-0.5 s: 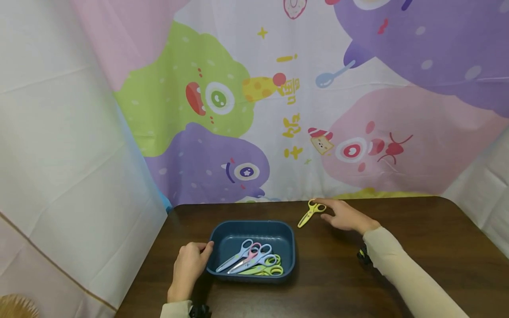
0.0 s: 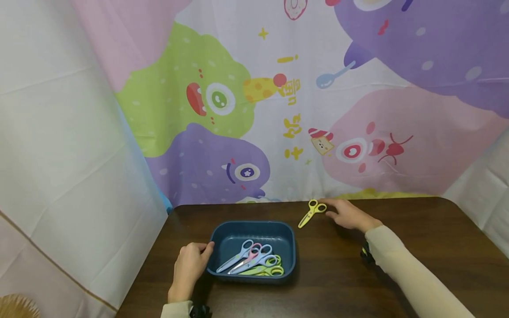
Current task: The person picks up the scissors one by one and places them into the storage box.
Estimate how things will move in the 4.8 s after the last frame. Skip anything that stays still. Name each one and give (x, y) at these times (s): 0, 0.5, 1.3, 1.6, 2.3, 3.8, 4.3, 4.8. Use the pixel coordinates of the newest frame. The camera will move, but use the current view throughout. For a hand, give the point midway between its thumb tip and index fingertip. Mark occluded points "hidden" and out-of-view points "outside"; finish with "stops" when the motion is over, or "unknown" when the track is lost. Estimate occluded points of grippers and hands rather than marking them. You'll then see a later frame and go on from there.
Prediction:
right hand: (316, 204) (313, 202) (310, 201) (310, 203) (312, 210) (312, 218) stops

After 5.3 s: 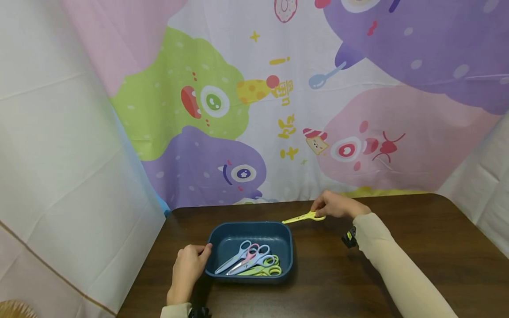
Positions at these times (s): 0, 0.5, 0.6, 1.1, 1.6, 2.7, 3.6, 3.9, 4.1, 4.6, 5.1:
yellow scissors: (305, 216) (305, 210) (305, 209) (299, 208) (288, 206) (272, 217) (259, 229) (250, 234) (248, 238) (244, 245) (243, 246)
right hand: (308, 212) (308, 204) (308, 203) (302, 201) (292, 200) (279, 209) (265, 220) (259, 223) (256, 227) (251, 232) (249, 234)

